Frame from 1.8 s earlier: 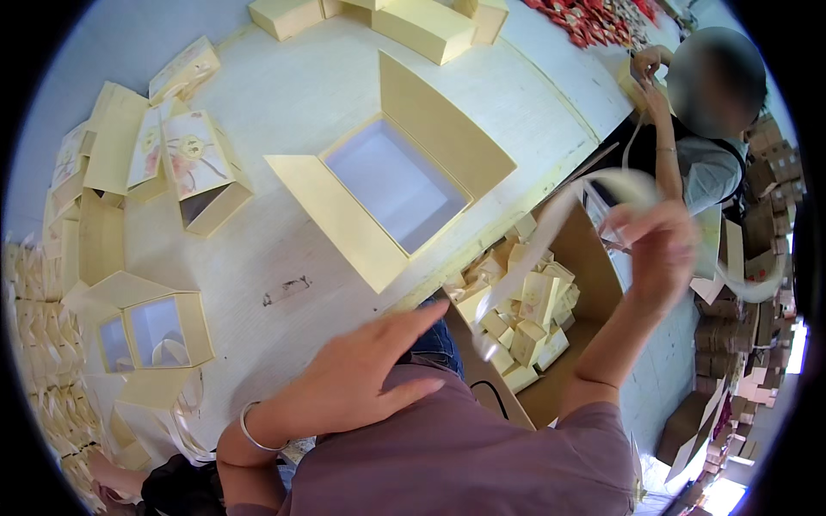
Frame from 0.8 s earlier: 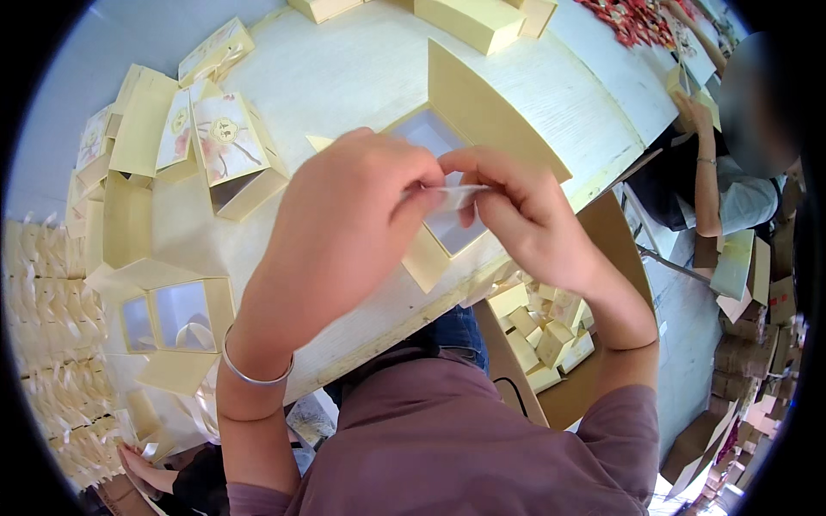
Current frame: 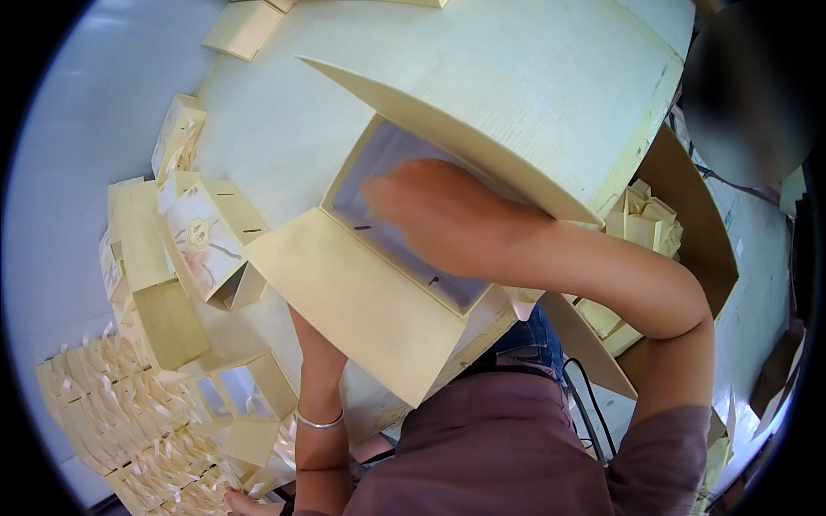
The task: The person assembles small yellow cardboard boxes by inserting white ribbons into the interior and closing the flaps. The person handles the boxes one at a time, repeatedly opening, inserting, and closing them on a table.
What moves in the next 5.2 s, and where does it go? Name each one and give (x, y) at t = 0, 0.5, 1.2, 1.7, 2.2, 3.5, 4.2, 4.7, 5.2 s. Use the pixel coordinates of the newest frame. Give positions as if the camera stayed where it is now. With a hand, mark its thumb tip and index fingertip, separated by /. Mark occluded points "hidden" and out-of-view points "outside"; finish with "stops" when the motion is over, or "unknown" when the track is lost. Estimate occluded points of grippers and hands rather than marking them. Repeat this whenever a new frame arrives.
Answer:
white satin ribbon: (521, 301) (516, 299) (513, 300) (491, 193) (631, 255) (401, 257) (400, 241) (376, 210) (377, 213)
right hand: (405, 217)/(402, 216) (385, 217)/(385, 217) (383, 224)/(383, 222) (708, 283)/(669, 189) unknown

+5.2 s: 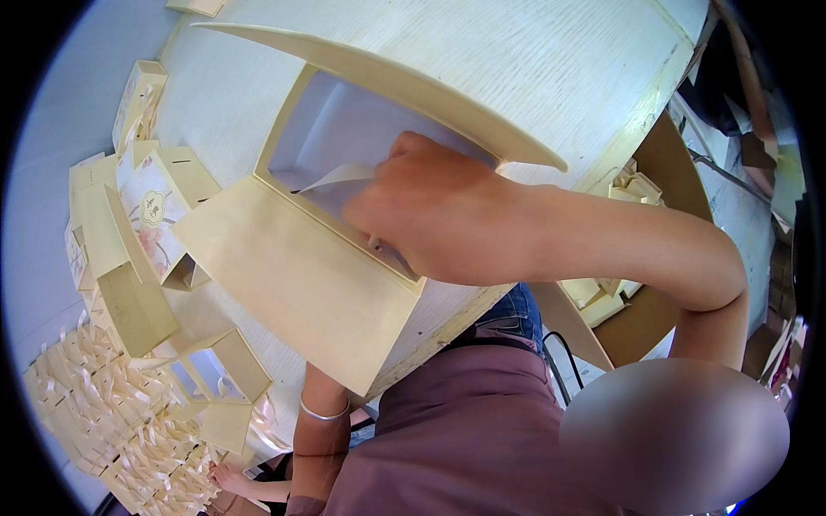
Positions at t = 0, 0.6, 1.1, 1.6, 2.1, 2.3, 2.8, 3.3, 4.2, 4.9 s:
yellow cardboard gift box: (361, 178) (361, 178) (361, 178) (401, 178) (323, 339) (246, 363) (210, 376) stops
white satin ribbon: (342, 175) (319, 205) (287, 261) (261, 388) (279, 440) (272, 438) (242, 450) stops
left hand: (383, 280)/(361, 251) (397, 293)/(379, 261) (343, 269)/(331, 251) (228, 434)/(226, 429) (299, 447)/(297, 447) (279, 456)/(282, 455) (342, 431)/(335, 427) (459, 265)/(451, 269) (429, 249)/(425, 250) (377, 223)/(315, 126)
right hand: (409, 237)/(405, 244) (428, 221)/(397, 228) (383, 227)/(328, 184) (438, 242)/(425, 145) (410, 385)/(394, 378) (323, 397)/(314, 384) (294, 264)/(268, 249) unknown

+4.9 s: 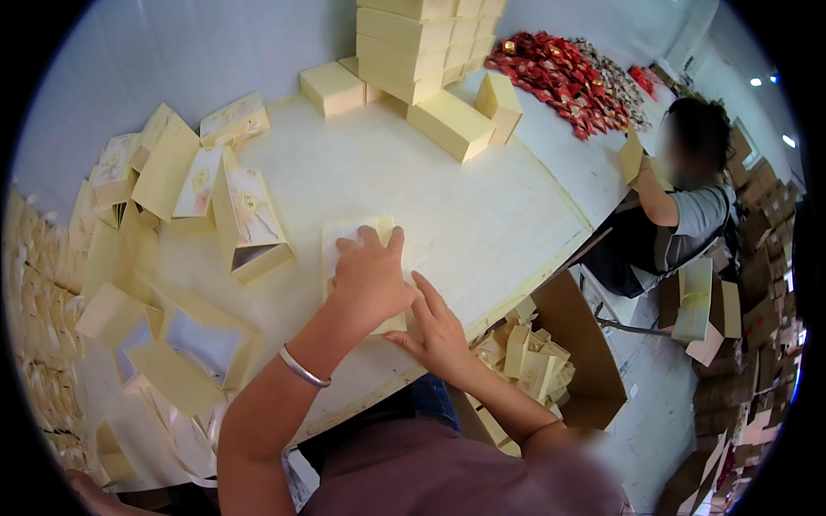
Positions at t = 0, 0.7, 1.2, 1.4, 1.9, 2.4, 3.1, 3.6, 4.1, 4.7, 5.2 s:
yellow cardboard gift box: (361, 271) (373, 279) (394, 280) (393, 277) (388, 268) stops
white satin ribbon: hidden hidden (395, 286) (395, 286) (414, 254) (440, 210) (619, 417) (530, 364) (560, 339) (398, 286) (453, 335)
left hand: (400, 287)/(389, 226) (322, 270)/(318, 233) (324, 316)/(330, 296) (330, 309)/(327, 287) (412, 285)/(402, 226) (322, 232)/(336, 198) (604, 424)/(619, 394) (465, 284)/(477, 221) (479, 420)/(491, 382) (354, 282)/(353, 272) unknown
right hand: (389, 334)/(408, 282) (415, 326)/(424, 285) (492, 262)/(476, 260) (526, 280)/(529, 266) (399, 274)/(387, 268) (577, 206)/(540, 162) (640, 391)/(552, 346) (593, 416)/(599, 412) (646, 258)/(622, 258) (425, 282)/(422, 290) (377, 267)/(378, 274)

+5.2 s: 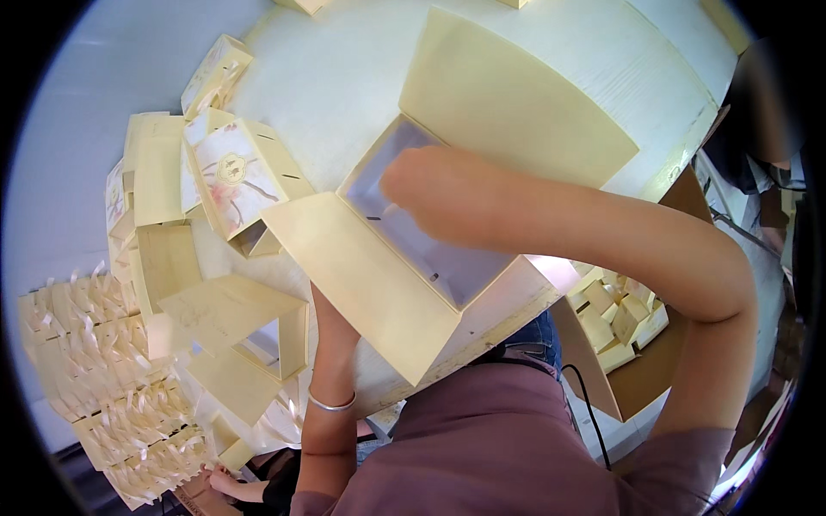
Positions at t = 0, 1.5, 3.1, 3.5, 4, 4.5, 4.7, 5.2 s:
yellow cardboard gift box: (432, 213) (432, 213) (432, 213) (432, 213) (432, 213) (432, 213) (437, 184) (456, 292)
white satin ribbon: (549, 271) (633, 119) (425, 239) (398, 197) (413, 163) (436, 223) (333, 300) (315, 432)

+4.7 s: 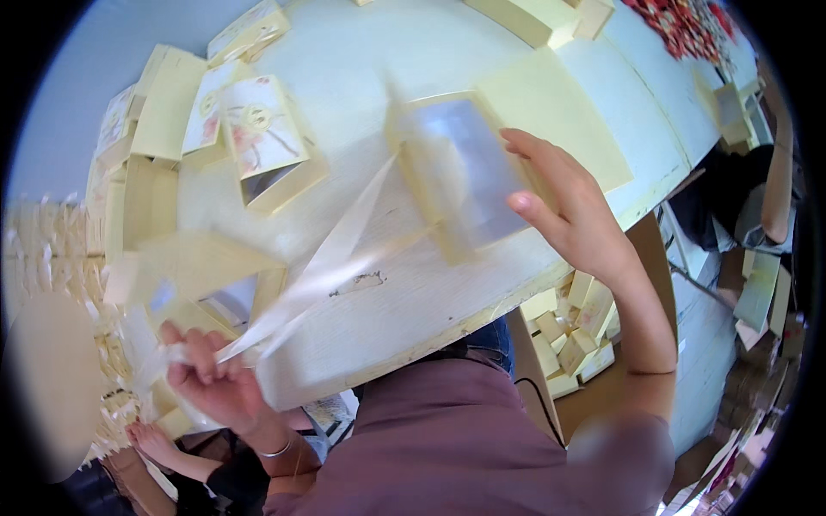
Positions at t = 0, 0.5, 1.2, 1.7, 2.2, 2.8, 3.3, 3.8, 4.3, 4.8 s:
yellow cardboard gift box: (465, 168) (433, 285) (200, 320) (208, 317) stops
white satin ribbon: (329, 264) (299, 391) (222, 401) (237, 401) stops
yellow cardboard gift box: hidden hidden hidden hidden hidden (454, 207) (394, 226) (405, 228) (433, 208) (435, 208)
white satin ribbon: hidden hidden hidden hidden hidden hidden hidden hidden (449, 209) (489, 185)
left hand: (169, 354)/(181, 353) (219, 430)/(226, 435) (222, 451)/(225, 444) (411, 314)/(409, 308) (399, 295)/(394, 298) (388, 306)/(378, 288) (422, 234)/(404, 157) (323, 255)/(332, 212) (355, 266)/(361, 236) (372, 249)/(379, 229)
right hand: (511, 203)/(515, 141) (462, 374)/(465, 344) (264, 386)/(234, 366) unknown

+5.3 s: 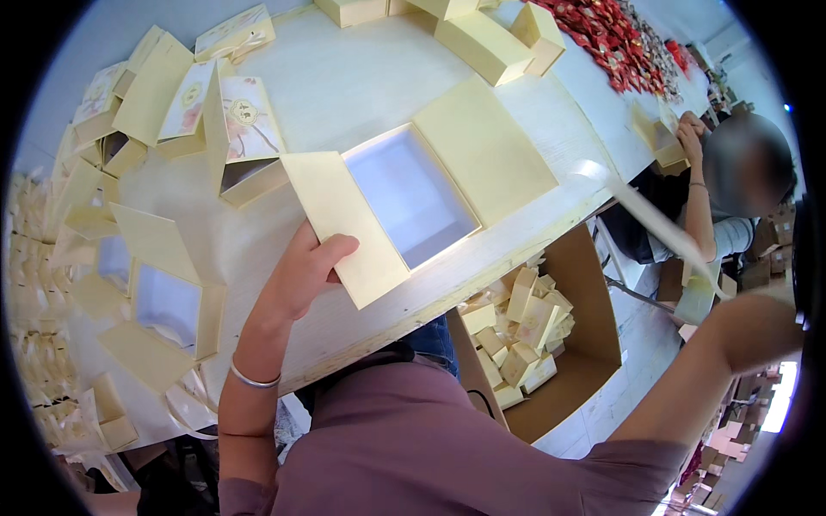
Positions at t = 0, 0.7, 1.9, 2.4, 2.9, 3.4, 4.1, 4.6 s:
yellow cardboard gift box: (409, 196) (401, 209) (391, 204) (391, 204) (391, 204) (391, 204) (391, 204) (392, 229)
white satin ribbon: (652, 219) (343, 206) (541, 129) (395, 142) (359, 167) (350, 175) (359, 196) (242, 367)
left hand: (353, 239)/(357, 220) (309, 275)/(315, 249) (295, 189)/(304, 189) (234, 231)/(242, 227) (232, 245)/(237, 245) (340, 287)/(327, 254) (331, 300)/(322, 268) (120, 415)/(122, 413)

